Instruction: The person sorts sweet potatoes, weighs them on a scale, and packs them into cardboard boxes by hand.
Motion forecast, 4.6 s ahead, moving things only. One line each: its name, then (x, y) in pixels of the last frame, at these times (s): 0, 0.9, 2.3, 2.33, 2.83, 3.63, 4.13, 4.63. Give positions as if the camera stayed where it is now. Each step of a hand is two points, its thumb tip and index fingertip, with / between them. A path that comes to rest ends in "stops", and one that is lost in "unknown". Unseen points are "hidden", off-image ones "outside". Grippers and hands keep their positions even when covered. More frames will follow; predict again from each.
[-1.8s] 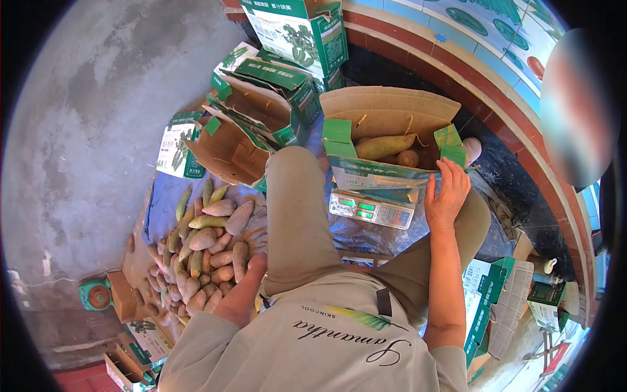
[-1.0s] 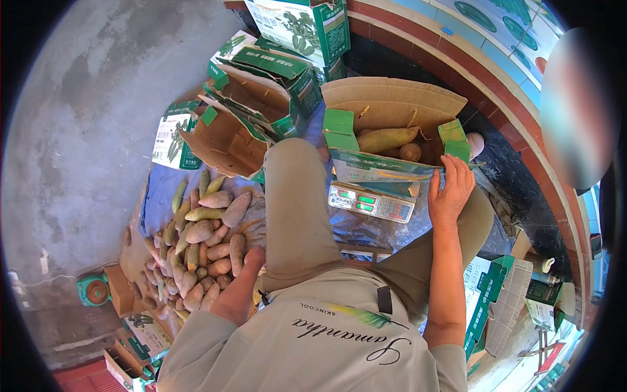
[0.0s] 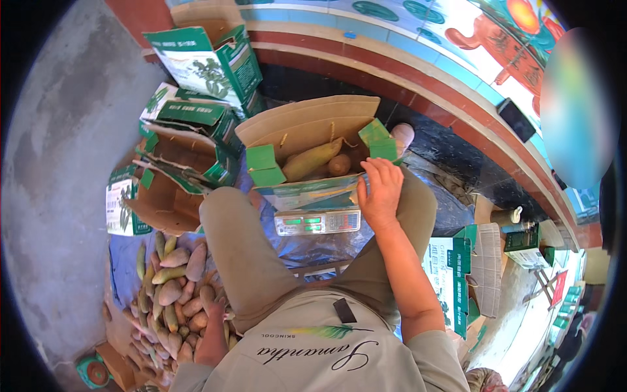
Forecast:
empty green cardboard box: (460, 279) (460, 279) (455, 276) (455, 276) (455, 271) (474, 189) (475, 194) (474, 200)
left hand: (220, 290)/(209, 288) (210, 269)/(203, 264) (204, 169)/(198, 148) (206, 168)/(201, 146) (215, 167)/(210, 145) (212, 171)/(207, 149) stops
right hand: (366, 180)/(368, 163) (381, 180)/(382, 163) (489, 273)/(503, 263) (488, 275)/(503, 265) (485, 267)/(491, 262) (488, 177)/(489, 167) (472, 188)/(478, 182) (470, 192)/(481, 184)

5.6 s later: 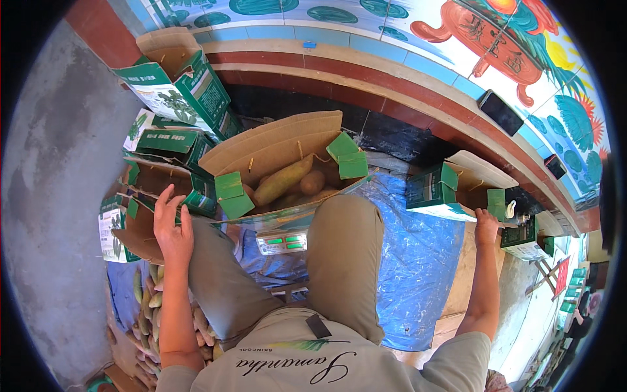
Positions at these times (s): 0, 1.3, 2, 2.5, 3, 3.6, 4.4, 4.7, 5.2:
green cardboard box filled with sweet potatoes: (288, 176) (288, 176) (286, 170) (286, 172) (287, 176) (346, 188) (430, 314) (426, 306) (426, 306)
left hand: (184, 209)/(183, 197) (226, 211)/(219, 191) (250, 210)/(247, 204) (252, 208)/(248, 201) (253, 209)/(247, 208) (306, 198)/(301, 194) (409, 274)/(412, 270) (309, 182)/(312, 171) (235, 172)/(237, 167)
right hand: (480, 218)/(479, 216) (412, 182)/(421, 167) (305, 130)/(305, 112) (311, 140)/(314, 137) (312, 150)/(313, 148) (394, 171)/(400, 174) (475, 314)/(476, 318) (479, 242)/(488, 230) (459, 215)/(462, 212)

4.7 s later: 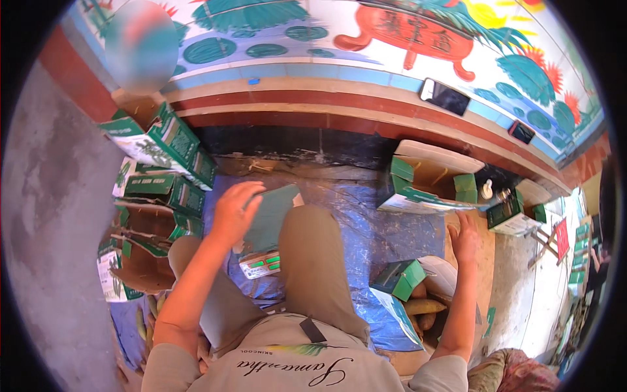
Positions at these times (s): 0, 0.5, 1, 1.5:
empty green cardboard box: (429, 182) (427, 188) (411, 201) (412, 199)
left hand: (262, 201)/(264, 191) (205, 202)/(206, 198) (207, 205)/(208, 202) (205, 208)/(207, 205)
right hand: (453, 228)/(460, 214) (431, 208)/(433, 204) (410, 205)/(417, 206) (419, 213)/(422, 208)

